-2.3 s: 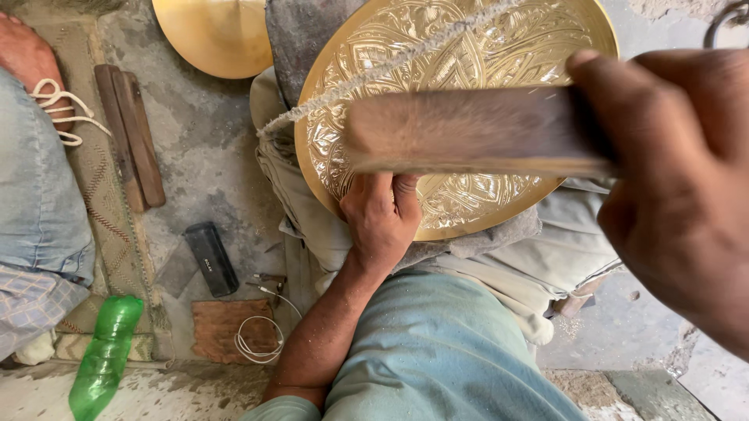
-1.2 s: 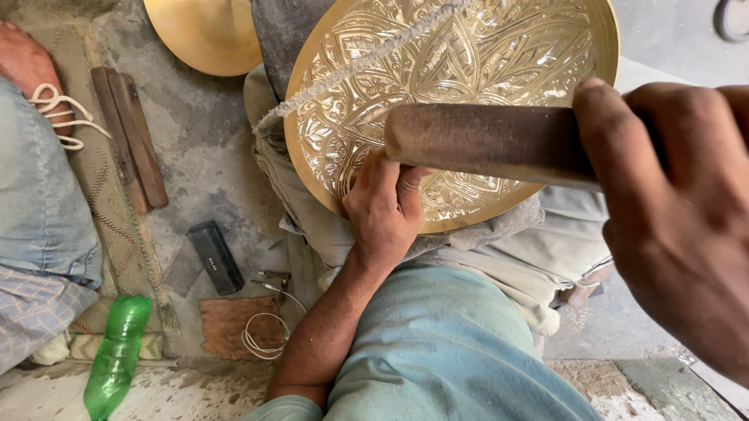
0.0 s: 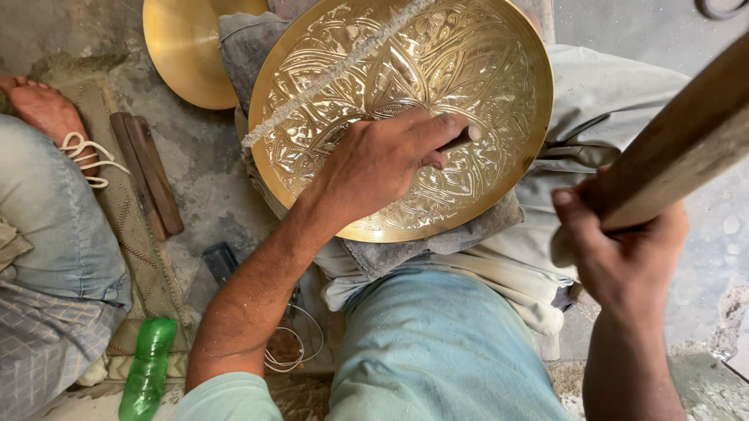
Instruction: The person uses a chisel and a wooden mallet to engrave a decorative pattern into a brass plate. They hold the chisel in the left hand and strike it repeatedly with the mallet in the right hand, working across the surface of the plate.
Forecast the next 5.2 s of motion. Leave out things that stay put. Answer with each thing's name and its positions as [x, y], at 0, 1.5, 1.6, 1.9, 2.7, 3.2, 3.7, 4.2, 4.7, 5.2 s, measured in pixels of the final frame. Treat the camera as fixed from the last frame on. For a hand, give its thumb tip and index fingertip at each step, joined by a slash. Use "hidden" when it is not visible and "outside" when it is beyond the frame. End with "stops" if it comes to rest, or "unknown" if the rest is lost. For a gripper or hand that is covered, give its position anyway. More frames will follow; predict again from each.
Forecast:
wooden mallet: [667, 158] [616, 113] [507, 139] [546, 133] [381, 79] [365, 123] [365, 117] [387, 100] [440, 102] [634, 132]
small engraving chisel: [461, 137] [451, 146] [443, 147] [442, 150] [341, 145] [352, 151] [365, 157] [376, 163] [382, 159] [401, 135]
left hand: [443, 151]/[465, 124] [424, 156]/[450, 134] [426, 161]/[452, 140] [427, 163]/[449, 140] [369, 150]/[355, 143] [377, 153]/[365, 152] [385, 158]/[373, 159] [388, 163]/[379, 160] [398, 163]/[387, 152] [415, 151]/[403, 128]
right hand: [561, 201]/[601, 174] [519, 171]/[553, 145] [517, 176]/[553, 148] [517, 175]/[559, 149] [465, 128]/[474, 61] [458, 112]/[443, 62] [468, 132]/[464, 64] [499, 142]/[470, 72] [546, 148]/[523, 77] [582, 199]/[624, 156]

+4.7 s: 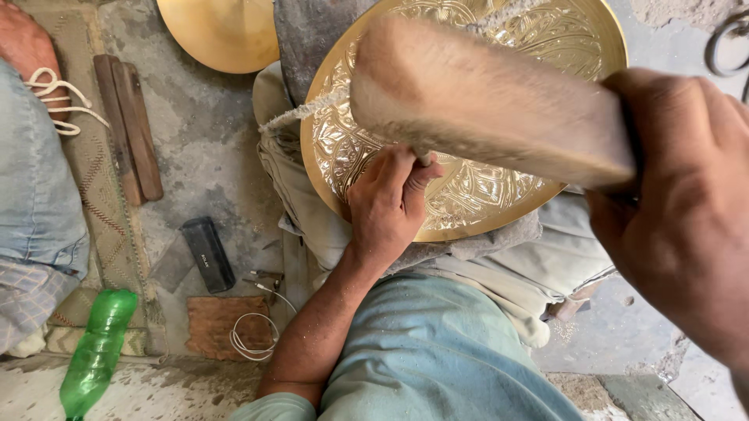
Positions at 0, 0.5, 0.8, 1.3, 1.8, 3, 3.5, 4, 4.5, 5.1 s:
wooden mallet: [509, 111] [668, 171] [656, 183] [660, 115] [499, 159] [522, 132] [646, 167] [588, 215] [707, 204] [638, 171]
small engraving chisel: [421, 158] [450, 136] [484, 142] [488, 141] hidden hidden [499, 152] [529, 181] [508, 136] [512, 147]
left hand: [437, 164]/[428, 152] [461, 156]/[455, 131] [477, 164]/[495, 125] [473, 157]/[492, 129] [422, 179]/[416, 177] [447, 163]/[440, 139] [483, 161]/[497, 143] [506, 164]/[520, 158] [485, 154]/[516, 117] [492, 163]/[513, 138]
right hand: [611, 175]/[610, 102] [606, 227]/[652, 192] [661, 235]/[703, 192] [657, 168]/[666, 115] [619, 161]/[579, 97] [645, 142]/[607, 85] [651, 210]/[688, 150] [597, 245]/[625, 216] [648, 217]/[711, 186] [636, 222]/[660, 173]

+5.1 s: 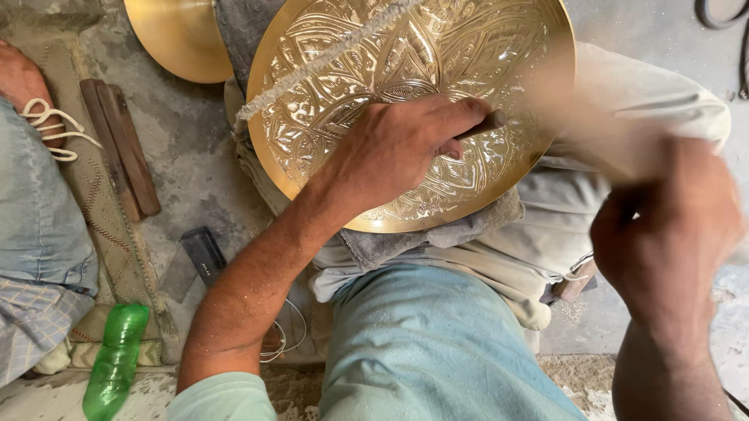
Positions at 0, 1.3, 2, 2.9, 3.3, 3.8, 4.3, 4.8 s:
wooden mallet: [614, 134] [573, 162] [669, 164] [574, 194] [602, 192] [563, 197] [550, 196] [563, 198]
small engraving chisel: [482, 124] [451, 150] [468, 154] [463, 167] [460, 167] [461, 170] [455, 174] [457, 178]
left hand: [464, 142]/[481, 114] [450, 164]/[464, 130] [444, 168]/[478, 138] [439, 177]/[469, 154] [436, 182]/[468, 154] [435, 181]/[468, 155] [437, 188]/[459, 164] [431, 189]/[462, 172]
right hand: [618, 189]/[636, 133] [645, 206]/[652, 126] [599, 211]/[637, 163] [587, 223]/[618, 189] [570, 224]/[619, 185] [583, 227]/[615, 178] [574, 228]/[604, 182] [566, 230]/[580, 198]

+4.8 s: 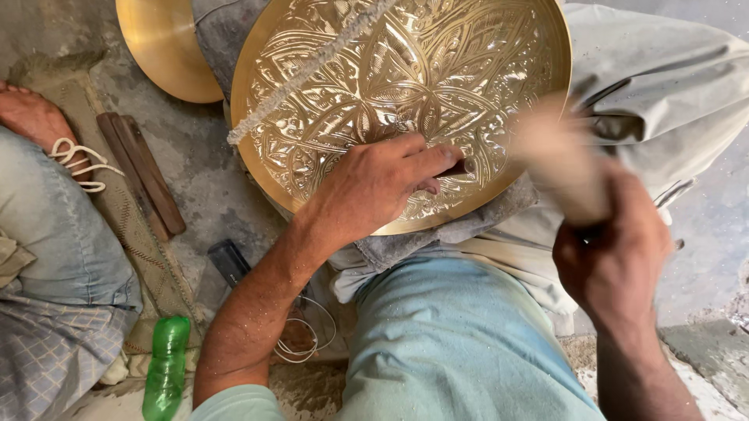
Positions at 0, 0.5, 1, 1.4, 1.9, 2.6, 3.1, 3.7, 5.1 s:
wooden mallet: [571, 175] [612, 178] [661, 106] [495, 43] [536, 41] [541, 198] [616, 177] [545, 116] [489, 84]
small engraving chisel: [456, 167] [412, 136] [355, 129] [353, 135] [383, 127] [466, 166] [442, 126] [441, 126] [361, 121]
left hand: [432, 181]/[461, 161] [417, 147]/[421, 127] [380, 138]/[357, 127] [380, 140]/[361, 136] [399, 147]/[384, 121] [427, 151]/[450, 151] [424, 142]/[434, 118] [415, 130]/[438, 114] [377, 133]/[362, 115]
right hand: [578, 208]/[588, 173] [585, 214]/[625, 181] [616, 173]/[662, 120] [575, 99]/outside [612, 124]/[575, 53] [552, 229]/[581, 192] [586, 217]/[628, 184] [594, 148]/[604, 97] [608, 76]/[533, 28]

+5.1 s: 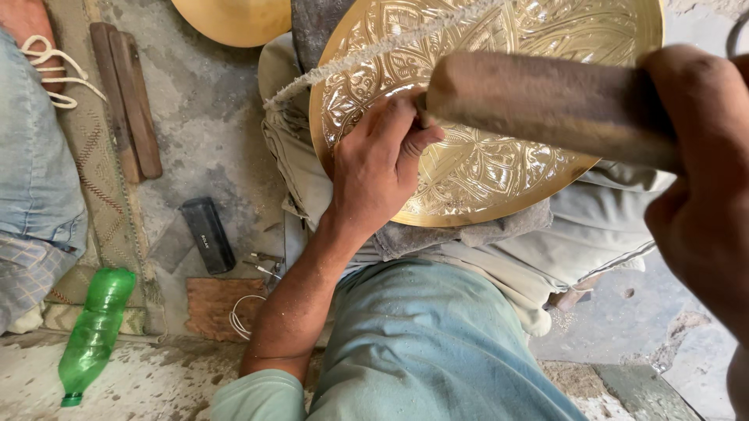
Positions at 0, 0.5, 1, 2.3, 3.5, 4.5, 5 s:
wooden mallet: [573, 108] [660, 103] [570, 116] [501, 144] [476, 161] [488, 160] [688, 161]
small engraving chisel: [423, 111] [457, 127] [448, 138] hidden hidden hidden [278, 212]
left hand: [436, 127]/[423, 105] [449, 147]/[462, 108] [457, 144]/[459, 118] [422, 161]/[411, 149] [415, 170]/[409, 157] [416, 184]/[412, 173] [312, 197]/[286, 190]
right hand: [687, 129]/[643, 66] [680, 163]/[684, 101] [660, 154]/[668, 64] [627, 176]/[583, 97] [600, 208]/[575, 127] [596, 203]/[578, 113] [647, 207]/[691, 169]

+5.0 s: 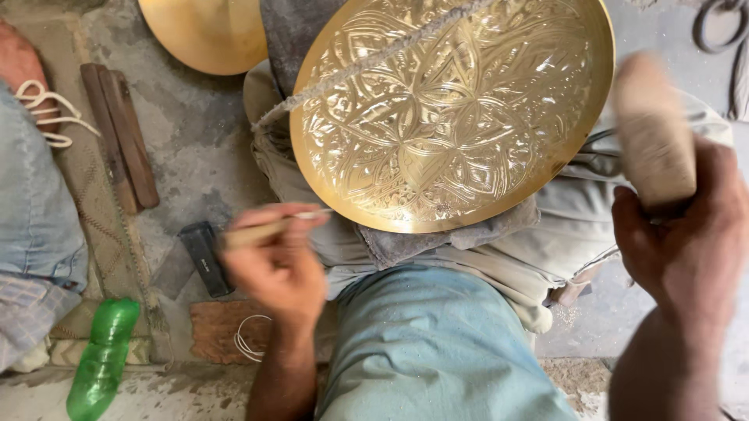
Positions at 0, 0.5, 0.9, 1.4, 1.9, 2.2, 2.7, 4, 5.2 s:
wooden mallet: [658, 146] [607, 198] [605, 208] [608, 206] [607, 198] [604, 210] [559, 69] [569, 129] [652, 165]
small engraving chisel: [267, 229] [271, 235] [273, 239] [276, 243] [344, 177] [377, 134] [394, 139] [436, 148] [482, 146]
left hand: [299, 211]/[273, 207] [300, 214]/[292, 192] [290, 215]/[284, 204] [290, 235]/[275, 229] [371, 196]/[352, 178] [408, 149]/[383, 129] [426, 144]/[406, 141] [448, 158]/[447, 134] [450, 148]/[483, 134]
right hand: [625, 194]/[662, 153] [571, 204]/[597, 188] [564, 212]/[595, 192] [573, 206]/[600, 186] [569, 207]/[596, 189] [566, 219]/[592, 200] [599, 134]/[669, 44] [613, 176]/[641, 115] [587, 201]/[628, 165]

